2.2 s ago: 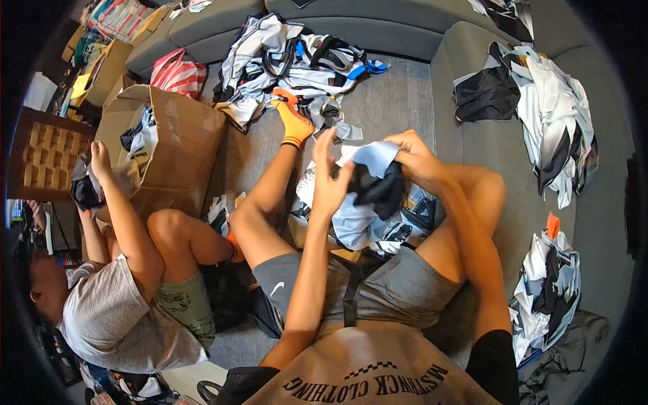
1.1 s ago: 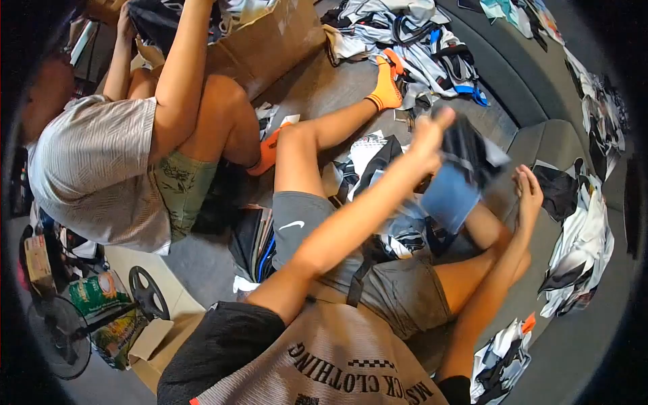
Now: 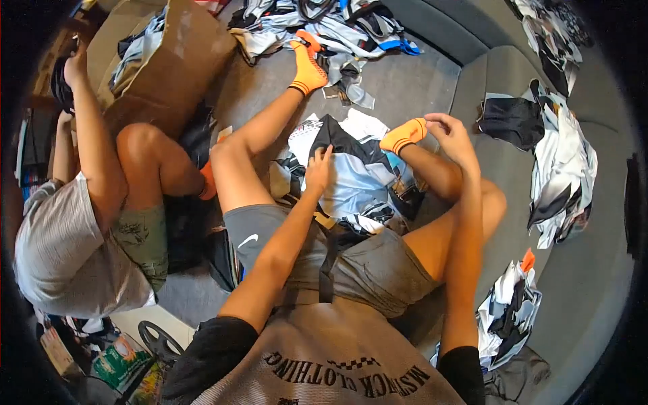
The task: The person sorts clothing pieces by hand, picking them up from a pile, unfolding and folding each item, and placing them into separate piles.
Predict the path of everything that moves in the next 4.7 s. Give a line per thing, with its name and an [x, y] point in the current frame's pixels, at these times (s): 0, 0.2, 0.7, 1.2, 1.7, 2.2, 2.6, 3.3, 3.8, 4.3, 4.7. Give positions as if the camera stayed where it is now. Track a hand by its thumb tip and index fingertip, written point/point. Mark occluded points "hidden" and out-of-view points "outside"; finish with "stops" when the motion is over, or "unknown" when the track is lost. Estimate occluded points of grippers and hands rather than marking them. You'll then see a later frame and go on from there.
light blue and dark fabric piece: [352, 184] [356, 185] [284, 51] [244, 94] [244, 94] [244, 94] [212, 114] hidden hidden hidden hidden
black fabric panel with white stripes: hidden hidden hidden hidden hidden hidden hidden hidden [389, 220] [411, 164] [390, 138]
left hand: [325, 166]/[328, 156] [335, 164]/[336, 159] [212, 85]/[213, 81] [324, 127]/[326, 120] [287, 115]/[291, 111] [244, 114]/[245, 110] [252, 107]/[252, 100] [359, 222]/[363, 206] [378, 222]/[381, 217] [382, 160]/[383, 157] [354, 129]/[379, 124]
right hand: [431, 127]/[426, 120] [428, 127]/[424, 120] [432, 128]/[427, 121] [419, 135]/[415, 129] [427, 140]/[422, 134] [401, 139]/[399, 137] [405, 144]/[402, 136] [413, 140]/[411, 133] [418, 142]/[416, 133] [415, 156]/[406, 145] [417, 145]/[416, 152]

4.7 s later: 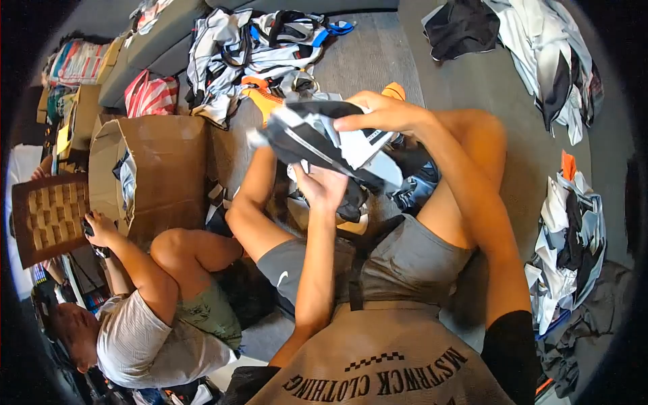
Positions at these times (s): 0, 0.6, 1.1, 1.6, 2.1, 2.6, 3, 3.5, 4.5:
black fabric panel with white stripes: [324, 140] [339, 160] [333, 169] [347, 185] [336, 178] [349, 174] [331, 156] [329, 166] hidden
white fabric piece with yellow patch: hidden hidden hidden [348, 158] [340, 150] [337, 136] [334, 113] [362, 106] [371, 127]
left hand: [293, 151]/[314, 131] [311, 147]/[329, 139] [308, 156]/[314, 142] [324, 175]/[329, 167] [324, 172]/[330, 168] [324, 166]/[333, 158] [318, 168]/[317, 160] [308, 175]/[309, 170] [387, 183]/[349, 140]
right hand: [342, 133]/[353, 136] [361, 159]/[372, 157] [353, 159]/[353, 159] [352, 148]/[349, 149] [354, 166]/[364, 153] [347, 149]/[358, 139] [350, 108]/[352, 104] [371, 72]/[364, 73] [360, 98]/[353, 101]

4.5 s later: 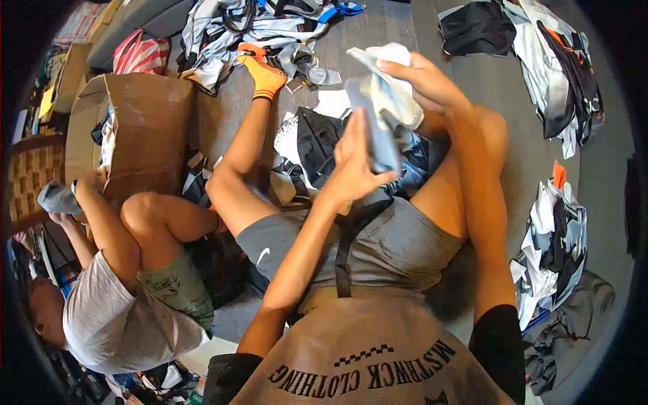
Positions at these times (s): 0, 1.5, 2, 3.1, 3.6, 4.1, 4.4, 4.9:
white fabric piece with yellow patch: [385, 101] [352, 122] [338, 120] [336, 100] [406, 51] [347, 158] outside outside
black scrap with yellow dots: hidden [342, 87] [339, 90] [348, 124] [326, 167] [325, 153] [323, 177] [310, 157]
left hand: [391, 161]/[357, 112] [340, 120]/[352, 106] [343, 127]/[344, 108] [333, 138]/[335, 115] [328, 149]/[325, 153] [331, 154]/[326, 146] [324, 161]/[328, 160] [284, 142]/[296, 142]
right hand: [383, 69]/[372, 72] [373, 124]/[371, 126] [365, 123]/[361, 124] [375, 80]/[370, 82] [430, 23]/[420, 18] [366, 105]/[366, 103] unknown

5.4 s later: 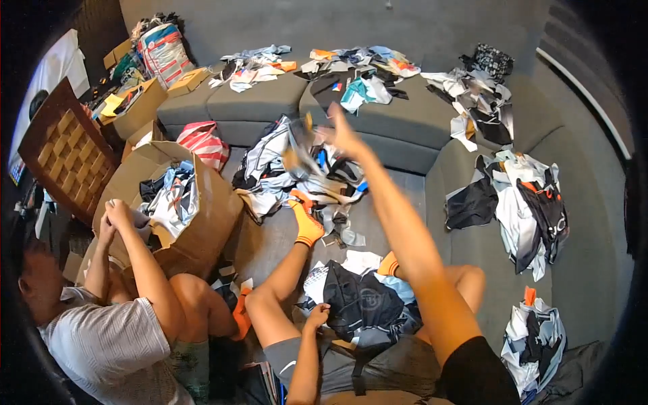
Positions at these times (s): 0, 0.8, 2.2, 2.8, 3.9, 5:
small black and white scrap: hidden hidden [377, 288] [426, 234] hidden hidden
left hand: [325, 307]/[327, 306] [347, 307]/[353, 299] [368, 289]/[372, 285] [365, 301]/[370, 298] [355, 325]/[360, 325] [388, 280]/[391, 270]
right hand: [321, 146]/[331, 132] [459, 152]/[466, 149] [374, 300]/[374, 296] [436, 234]/[442, 216] [410, 257]/[406, 250] [416, 260]/[416, 266]

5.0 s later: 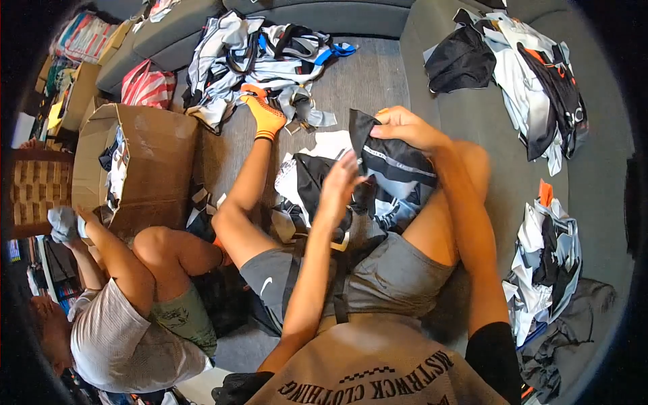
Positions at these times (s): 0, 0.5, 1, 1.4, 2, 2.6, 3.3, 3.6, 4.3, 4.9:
black and pale blue piece with lettered stripe: [393, 162] [354, 151] [316, 160] [396, 162] [377, 148] [380, 151] [341, 181] [344, 181] outside hidden
large black fabric panel with blue back: [316, 184] [316, 184] [316, 184] [316, 184] [316, 184] [316, 184] [316, 184] [316, 184] [316, 184] [333, 164]
left hand: [343, 168]/[350, 152] [328, 169]/[334, 159] [280, 164]/[288, 153] [435, 220]/[452, 198] [386, 220]/[403, 205] [348, 183]/[331, 150] [321, 168]/[328, 176] [313, 165]/[321, 162] [332, 216]/[333, 209] [336, 219]/[328, 194]
right hand: [375, 134]/[378, 143] [373, 115]/[377, 133] [364, 126]/[371, 136] [382, 110]/[371, 106] [393, 98]/[384, 104] [391, 112]/[379, 123] [355, 160]/[349, 163] [354, 161]/[346, 159] outside [401, 141]/[394, 117]

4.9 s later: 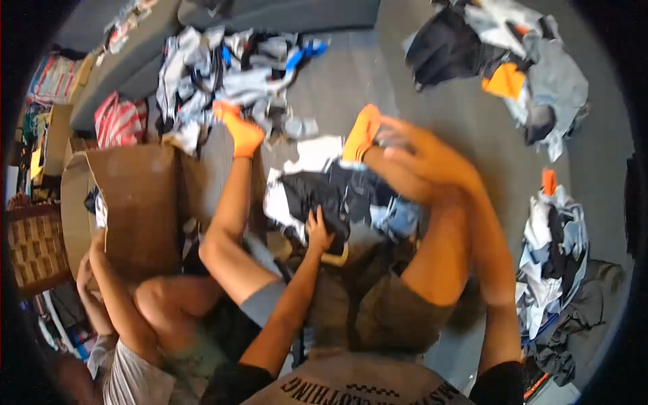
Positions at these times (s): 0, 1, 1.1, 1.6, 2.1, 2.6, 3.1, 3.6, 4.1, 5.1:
large black fabric panel with blue back: [316, 202] [397, 328] [387, 322] [419, 181] [403, 156] [259, 149] [280, 139] [278, 200] [337, 191] [343, 150]
left hand: [331, 233]/[320, 208] [376, 243]/[369, 239] [364, 226]/[357, 218] [424, 161]/[399, 87] [389, 166]/[383, 163] [247, 115]/[271, 111] [312, 166]/[319, 168] [323, 139]/[336, 137] [343, 143]/[350, 144] [189, 125]/[196, 121]
right hand: [391, 159]/[380, 129] [409, 217]/[388, 207] [417, 227]/[398, 214] [449, 70]/[425, 79] [466, 68]/[443, 52] [371, 124]/[347, 75] [365, 124]/[352, 100] [373, 134]/[361, 124] [402, 112]/[385, 87] [469, 83]/[458, 79]

